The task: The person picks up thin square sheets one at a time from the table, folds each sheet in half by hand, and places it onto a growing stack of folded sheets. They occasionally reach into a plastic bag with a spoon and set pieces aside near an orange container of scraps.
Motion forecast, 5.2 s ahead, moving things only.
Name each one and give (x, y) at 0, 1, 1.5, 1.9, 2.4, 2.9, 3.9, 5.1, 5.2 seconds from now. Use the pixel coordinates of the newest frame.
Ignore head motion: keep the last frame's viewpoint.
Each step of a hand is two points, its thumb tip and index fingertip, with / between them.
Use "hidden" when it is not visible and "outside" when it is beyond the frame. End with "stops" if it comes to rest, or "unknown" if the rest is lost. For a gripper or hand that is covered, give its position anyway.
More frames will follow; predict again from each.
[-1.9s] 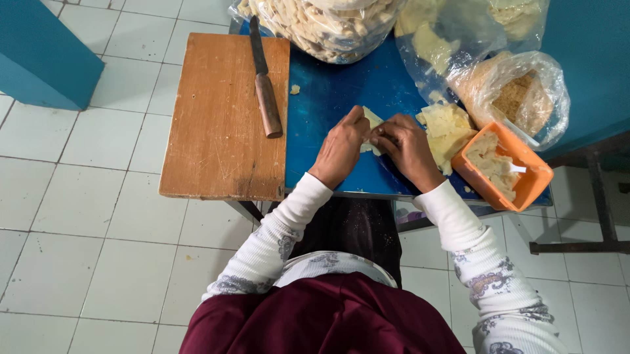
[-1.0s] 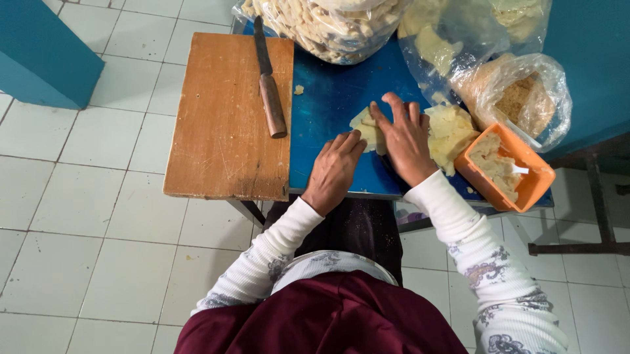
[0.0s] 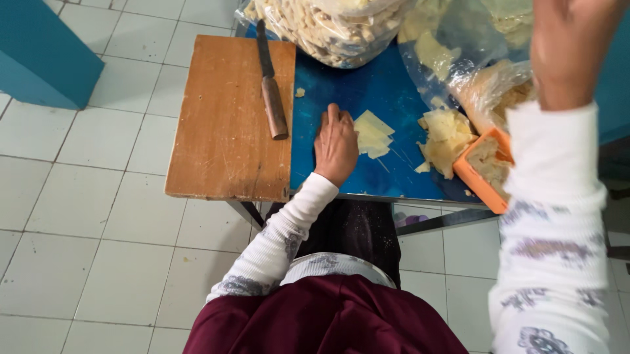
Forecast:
ragged pale pastry wrapper: (373, 139) (367, 154) (365, 166) (365, 166) (365, 166) (365, 166) (364, 167) (362, 162) (361, 162)
white plastic spoon: (516, 137) (514, 134) (511, 127) (510, 124) (383, 166) (395, 169) (514, 133) stops
left hand: (354, 133)/(348, 125) (355, 152)/(352, 128) (353, 156)/(352, 133) (346, 158)/(346, 132) (341, 171)/(338, 163) (343, 165)/(340, 161) (345, 167)/(346, 151) (356, 158)/(353, 158) (356, 163)/(354, 162)
right hand: outside (534, 139)/(533, 140) (534, 141)/(529, 136) (535, 139)/(527, 134) (409, 177)/(405, 171) (426, 182)/(423, 176) (384, 167)/(387, 166) (368, 170)/(366, 160) (368, 174)/(367, 163)

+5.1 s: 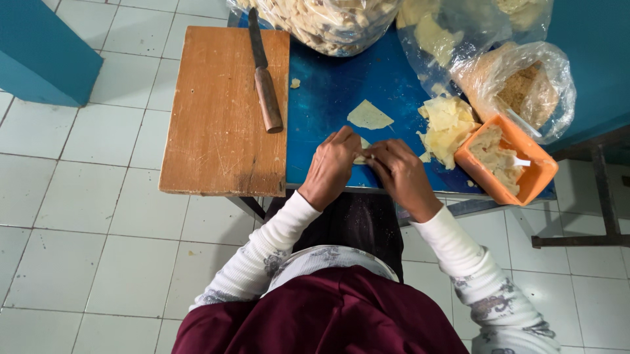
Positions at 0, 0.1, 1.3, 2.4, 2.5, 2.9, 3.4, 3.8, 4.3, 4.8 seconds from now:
ragged pale pastry wrapper: (362, 153) (361, 153) (362, 148) (359, 133) (355, 132) (371, 107) hidden hidden hidden hidden
triangular pastry wrapper: (369, 116) (369, 116) (369, 116) (369, 116) (369, 116) (369, 116) (376, 114) (385, 146) (364, 157) (364, 157)
white plastic spoon: (520, 121) (520, 121) (520, 121) (520, 121) (520, 121) (520, 121) (520, 121) (520, 121) (531, 93) (508, 99)
left hand: (356, 149)/(353, 149) (356, 154)/(353, 153) (355, 154)/(350, 148) (344, 136)/(350, 130) (338, 129)/(346, 114) (343, 114)/(342, 110) (361, 101)/(360, 101) (374, 134)/(368, 136) (348, 153)/(346, 145) (345, 152)/(345, 138)
right hand: (368, 161)/(367, 151) (368, 166)/(367, 154) (360, 156)/(365, 142) (373, 144)/(364, 130) (372, 144)/(362, 129) (384, 108)/(386, 88) outside (525, 116)/(528, 118) (546, 109)/(547, 112) (521, 107)/(522, 109)

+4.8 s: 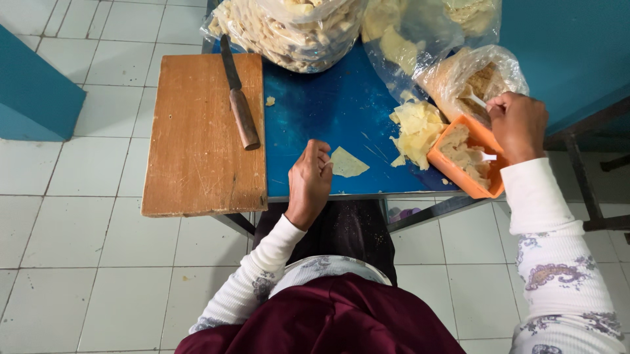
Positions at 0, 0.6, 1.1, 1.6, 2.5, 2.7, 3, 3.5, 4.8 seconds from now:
triangular pastry wrapper: (348, 163) (348, 163) (348, 163) (348, 163) (344, 164) (342, 165) (339, 166) (340, 164) (337, 151)
white plastic spoon: (476, 99) (444, 130) (359, 170) (407, 147) (479, 113) stops
left hand: (328, 163)/(326, 149) (326, 168)/(321, 150) (329, 169)/(324, 153) (332, 170)/(327, 155) (333, 171)/(328, 155) (334, 171)/(330, 157) (339, 184)/(339, 177) (331, 160)/(333, 162) (318, 167)/(329, 146)
right hand: (490, 105)/(492, 107) (467, 141)/(463, 135) (387, 174)/(383, 168) (441, 158)/(443, 158) (362, 190)/(356, 177) (354, 185)/(359, 165) (350, 178)/(345, 167) (347, 164)/(347, 159) (360, 158)/(340, 139)

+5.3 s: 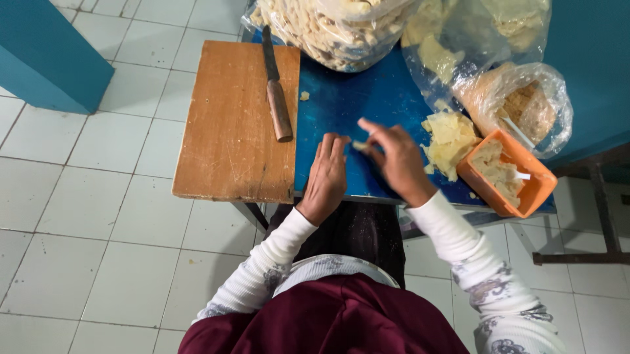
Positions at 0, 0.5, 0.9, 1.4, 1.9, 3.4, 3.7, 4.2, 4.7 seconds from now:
stack of triangular pastry wrappers: hidden hidden hidden hidden hidden hidden (428, 44) (469, 102) (364, 160)
left hand: (342, 159)/(347, 139) (346, 162)/(354, 158) (356, 163)/(353, 160) (355, 168)/(351, 163) (353, 167)/(350, 163) (360, 169)/(355, 157) (360, 166)/(354, 155) (359, 162)/(360, 155) (349, 158)/(352, 158)
right hand: (366, 142)/(365, 126) outside (533, 114)/(581, 81) (560, 88)/(540, 92) (548, 89)/(546, 88) (424, 34)/(435, 29) (423, 21)/(430, 20) (482, 97)/(485, 92) (390, 166)/(384, 152)

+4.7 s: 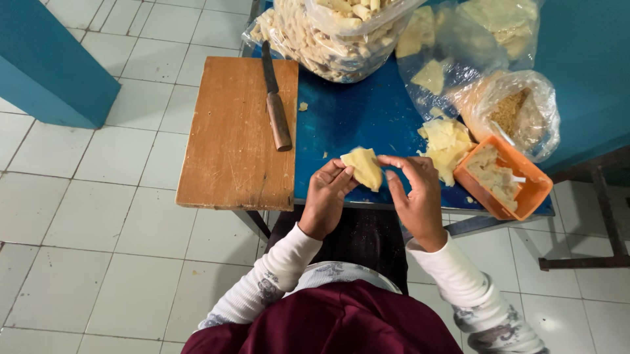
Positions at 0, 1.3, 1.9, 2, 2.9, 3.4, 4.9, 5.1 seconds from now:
stack of triangular pastry wrappers: (363, 167) (365, 177) (368, 176) (369, 176) (365, 183) (364, 184) (352, 183) (344, 181)
thin triangular pastry wrapper: hidden hidden hidden hidden hidden hidden (379, 170) (398, 147)
left hand: (349, 166)/(352, 165) (365, 184)/(361, 178) (359, 185)/(360, 190) (357, 182)/(360, 191) (360, 184)/(358, 192) (365, 183)/(360, 187) (338, 182)/(337, 184) (331, 183)/(329, 185)
right hand: (389, 172)/(382, 159) (379, 181)/(379, 178) (369, 188)/(376, 184) (367, 192)/(376, 185) (376, 183)/(375, 186) (383, 179)/(376, 185) (402, 166)/(398, 168) (418, 140)/(414, 139)

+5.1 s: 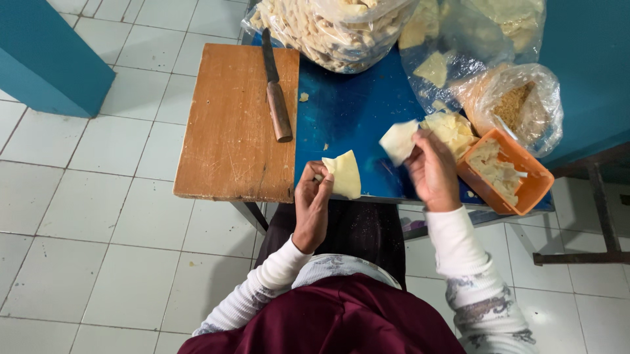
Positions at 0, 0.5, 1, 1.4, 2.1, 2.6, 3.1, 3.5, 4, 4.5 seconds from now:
stack of triangular pastry wrappers: (344, 174) (349, 166) (356, 167) (357, 166) (367, 171) (378, 174) (365, 173) (366, 176) (347, 167) (347, 171)
thin triangular pastry wrapper: (399, 141) (373, 130) stops
thin triangular pastry wrapper: hidden hidden hidden hidden hidden hidden hidden hidden (409, 135) (377, 129)
left hand: (330, 176)/(328, 177) (334, 171)/(343, 172) (352, 176)/(355, 173) (359, 175)/(344, 173) (366, 191)/(365, 181) (363, 187)/(360, 161) (357, 180)/(356, 181) (355, 178)/(358, 180) (328, 175)/(332, 176) (334, 178)/(334, 178)
right hand: (419, 134)/(415, 132) (376, 149)/(374, 142) (373, 167)/(371, 173) (384, 168)/(383, 170) (369, 185)/(384, 160) (391, 181)/(405, 155) (367, 183)/(376, 172) (380, 176)/(378, 177) (423, 135)/(420, 133) (372, 146)/(372, 144)

